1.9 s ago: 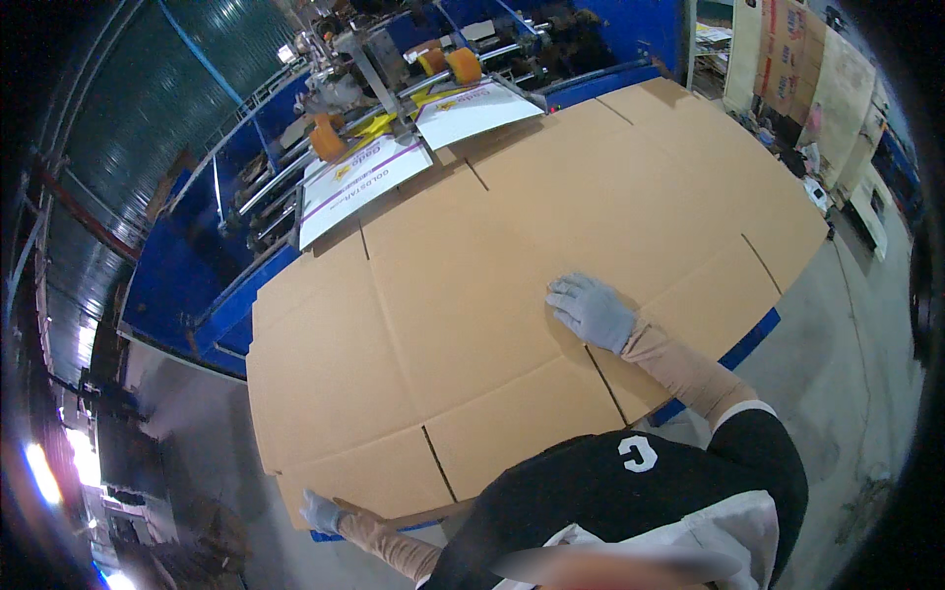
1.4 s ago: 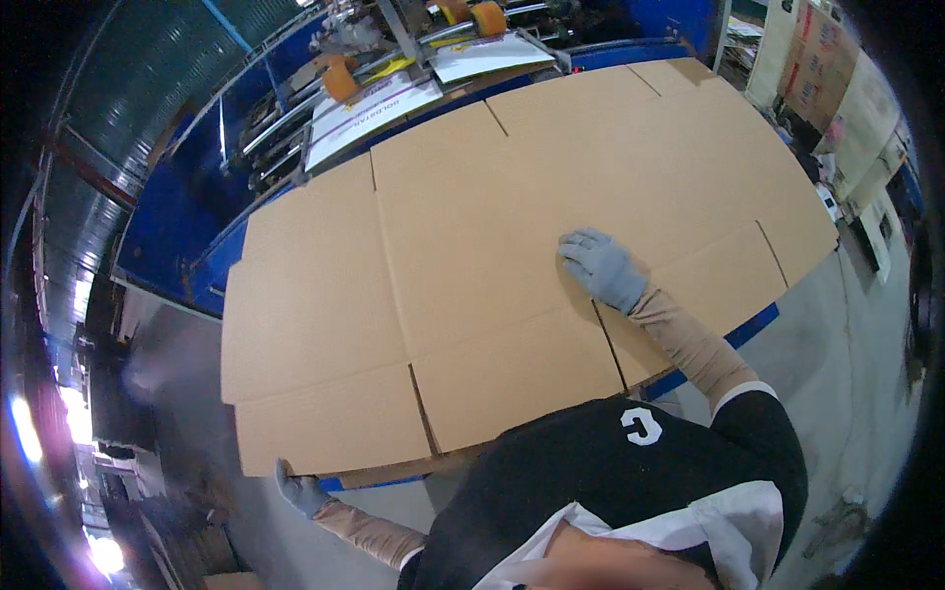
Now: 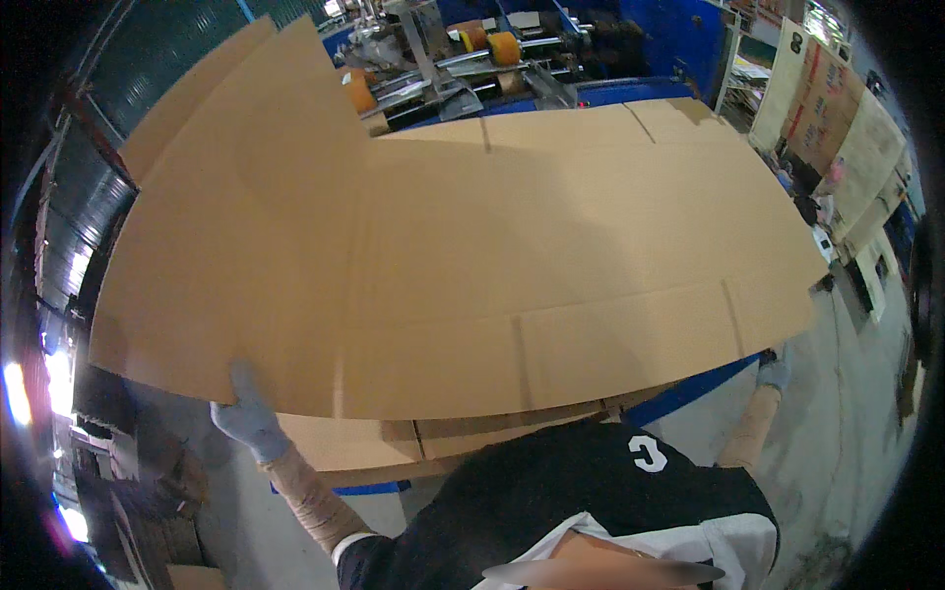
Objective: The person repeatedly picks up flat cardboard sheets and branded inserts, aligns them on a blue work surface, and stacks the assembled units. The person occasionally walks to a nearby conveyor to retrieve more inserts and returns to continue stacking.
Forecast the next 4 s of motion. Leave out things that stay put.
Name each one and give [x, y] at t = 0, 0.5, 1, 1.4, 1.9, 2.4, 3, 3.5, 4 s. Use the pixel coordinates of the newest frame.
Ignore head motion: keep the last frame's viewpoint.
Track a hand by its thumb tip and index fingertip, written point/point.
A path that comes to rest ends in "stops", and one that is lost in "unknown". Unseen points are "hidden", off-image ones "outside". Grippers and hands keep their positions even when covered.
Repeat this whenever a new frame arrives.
cardboard box blank with star print: [443, 265] [460, 273] [494, 236] [510, 254] [487, 225] [487, 225] [487, 225] [487, 225] hidden
cardboard box blank with star print: [391, 440] [391, 440] [391, 440] [391, 440] [391, 440] [543, 363] [537, 473] [622, 422] [558, 399]
left hand: [233, 364]/[228, 358] [299, 384]/[288, 370] [439, 401]/[457, 376] [436, 353]/[449, 326] [358, 462]/[330, 459] [292, 513]/[286, 516] [308, 556]/[286, 539] [523, 509]/[537, 489] [391, 513]/[375, 500]
right hand: [788, 338]/[782, 331] [722, 278]/[730, 255] [596, 356]/[578, 341] [573, 321]/[560, 306] [584, 338]/[591, 311] [619, 410]/[623, 388] [635, 385]/[629, 374] [642, 259]/[601, 264] [755, 363]/[754, 356]

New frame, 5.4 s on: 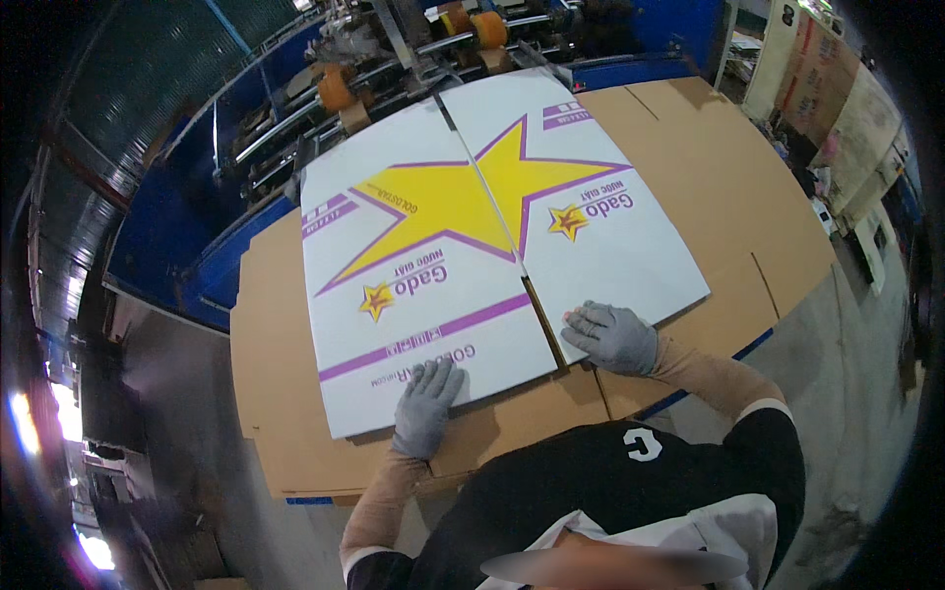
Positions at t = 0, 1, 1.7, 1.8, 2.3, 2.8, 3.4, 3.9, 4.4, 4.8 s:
cardboard box blank with star print: [487, 243] [487, 239] [479, 217] [475, 213] [489, 192] [450, 110] [485, 102] [485, 102] hidden hidden
left hand: [444, 393]/[457, 368] [294, 273]/[294, 285] [302, 277]/[294, 285] [325, 281]/[309, 278] [460, 397]/[443, 355] [435, 255]/[401, 233] [532, 416]/[517, 392] [524, 410]/[514, 393] [630, 453]/[615, 446] [784, 409]/[785, 397]
right hand: [587, 348]/[568, 328] [605, 124]/[603, 131] [572, 150]/[583, 140] [566, 170]/[573, 155] [609, 335]/[597, 283] [533, 170]/[539, 132] [590, 306]/[592, 278] [692, 456]/[690, 449] [731, 447]/[728, 441] [792, 462]/[791, 459]

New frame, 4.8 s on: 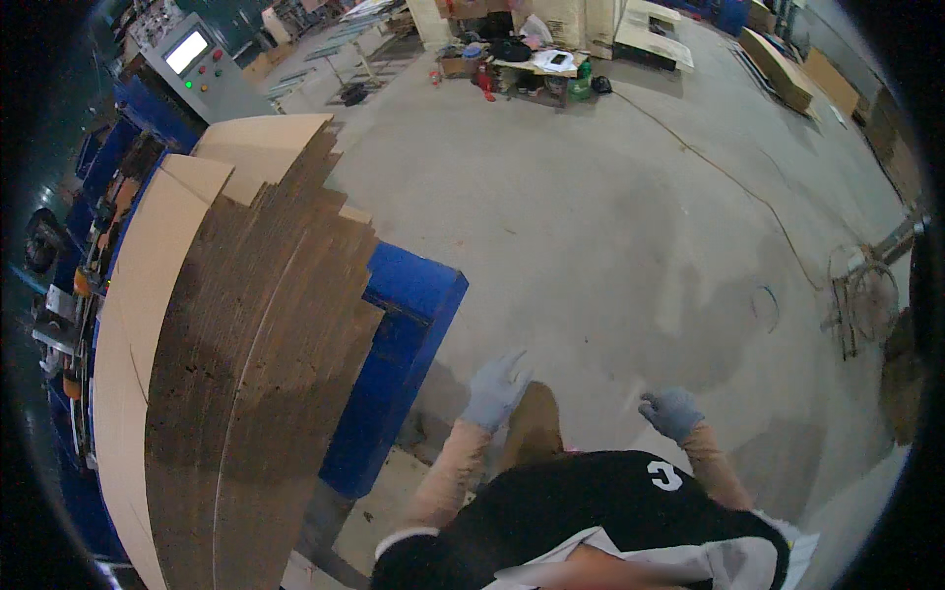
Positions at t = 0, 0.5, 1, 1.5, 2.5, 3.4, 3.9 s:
stack of folded star-printed cartons: hidden hidden [234, 115] [234, 115] [234, 115] [208, 154] [195, 175]
left hand: [529, 372]/[522, 352] [524, 232]/[520, 224] [495, 148]/[491, 153] [396, 114]/[394, 123] [282, 143]/[286, 152] [225, 184]/[234, 188] [235, 171]/[243, 172]
right hand: [640, 410]/[645, 399] [621, 268]/[625, 270] [606, 197]/[612, 204] [464, 91]/[468, 96] [286, 110]/[289, 112] [247, 146]/[258, 150] [244, 138]/[248, 144]

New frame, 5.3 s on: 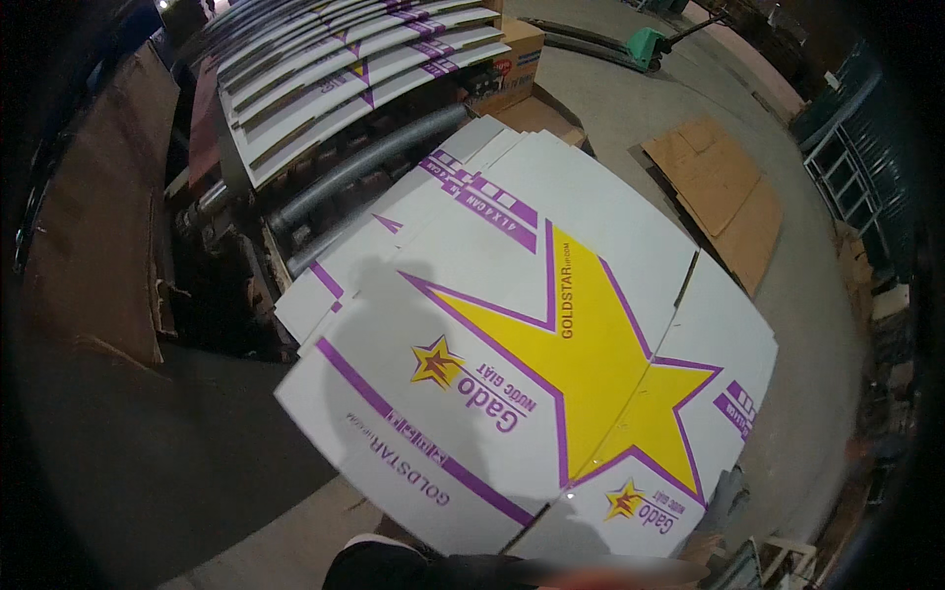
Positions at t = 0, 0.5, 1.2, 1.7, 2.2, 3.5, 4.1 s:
stack of folded star-printed cartons: [546, 354] [579, 376] [590, 379] outside outside hidden hidden
left hand: [567, 509]/[581, 510] [545, 512]/[563, 511] outside outside unknown
right hand: [716, 469]/[722, 458] [721, 462]/[716, 452] [699, 460]/[728, 449] outside outside outside unknown

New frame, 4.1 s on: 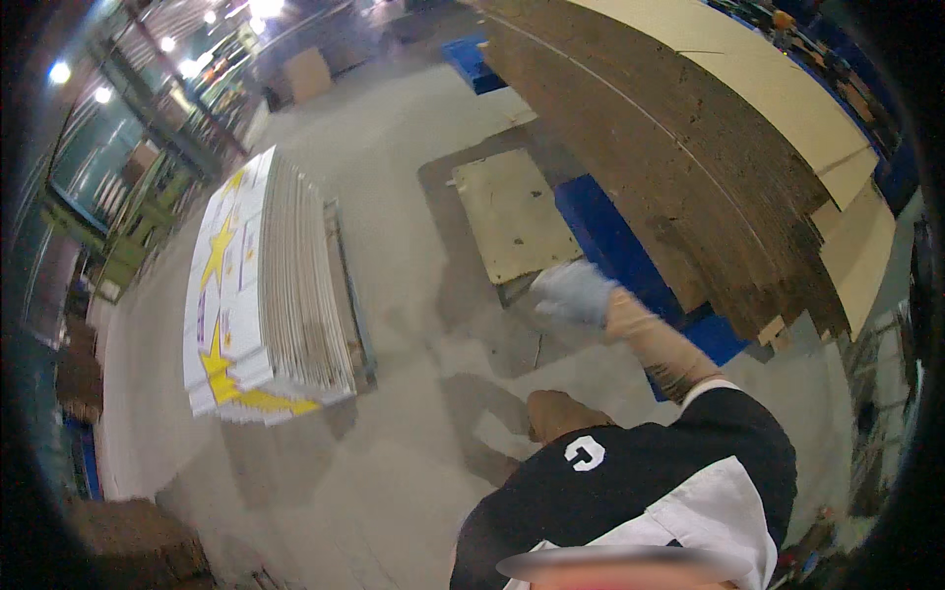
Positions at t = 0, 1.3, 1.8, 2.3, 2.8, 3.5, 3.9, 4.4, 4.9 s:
cardboard box blank with star print: [753, 81] [627, 46] [628, 19] outside [641, 0] [625, 8] outside outside [632, 0]
left hand: [490, 495]/[484, 497] outside [512, 1]/[500, 2] outside outside outside outside [550, 9]/[569, 5] [557, 9]/[572, 4]
right hand: [546, 311]/[544, 293] [735, 76]/[740, 80] [721, 75]/[726, 77] [710, 54]/[716, 65] outside [768, 167]/[780, 200] [705, 18]/[732, 27] [606, 12]/[611, 1] [682, 39]/[702, 41]

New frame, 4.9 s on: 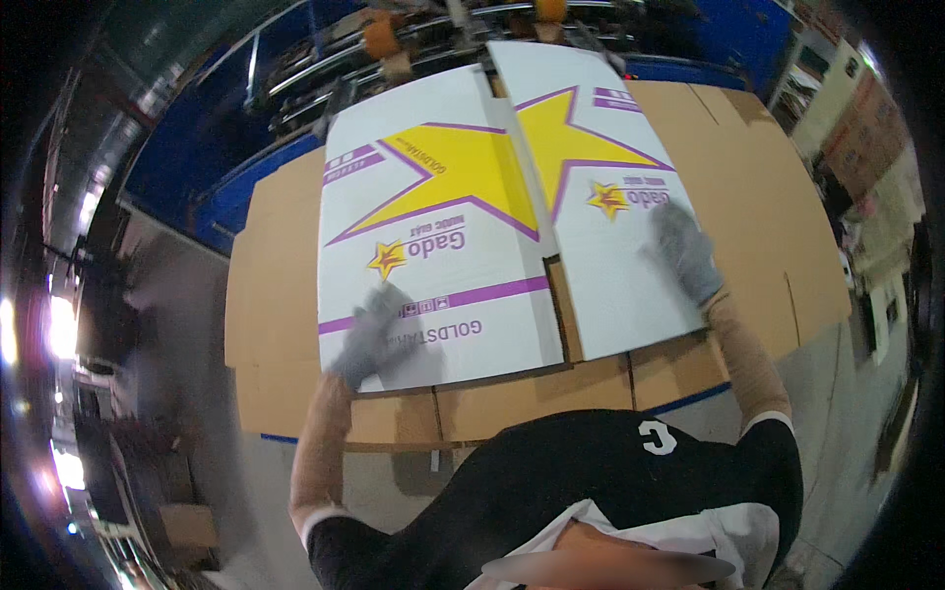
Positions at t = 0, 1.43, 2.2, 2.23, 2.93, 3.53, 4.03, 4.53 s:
cardboard box blank with star print: [495, 214] [517, 214] [505, 185] [505, 187] [529, 201] [467, 99] stops
cardboard box blank with star print: [738, 221] [738, 221] [738, 221] [738, 221] [738, 221] [738, 221] [738, 221] [516, 293]
left hand: [411, 342]/[398, 301] [298, 216]/[307, 218] [314, 225]/[311, 242] [316, 224]/[310, 240] [445, 381]/[430, 335] [397, 318]/[355, 299] [292, 420]/[286, 435] [278, 452]/[274, 441]
right hand: [653, 244]/[659, 216] [655, 124]/[661, 124] [647, 119]/[665, 134] [647, 119]/[664, 135] [619, 352]/[614, 301] [551, 226]/[554, 189] [593, 344]/[596, 309] [609, 338]/[612, 308]

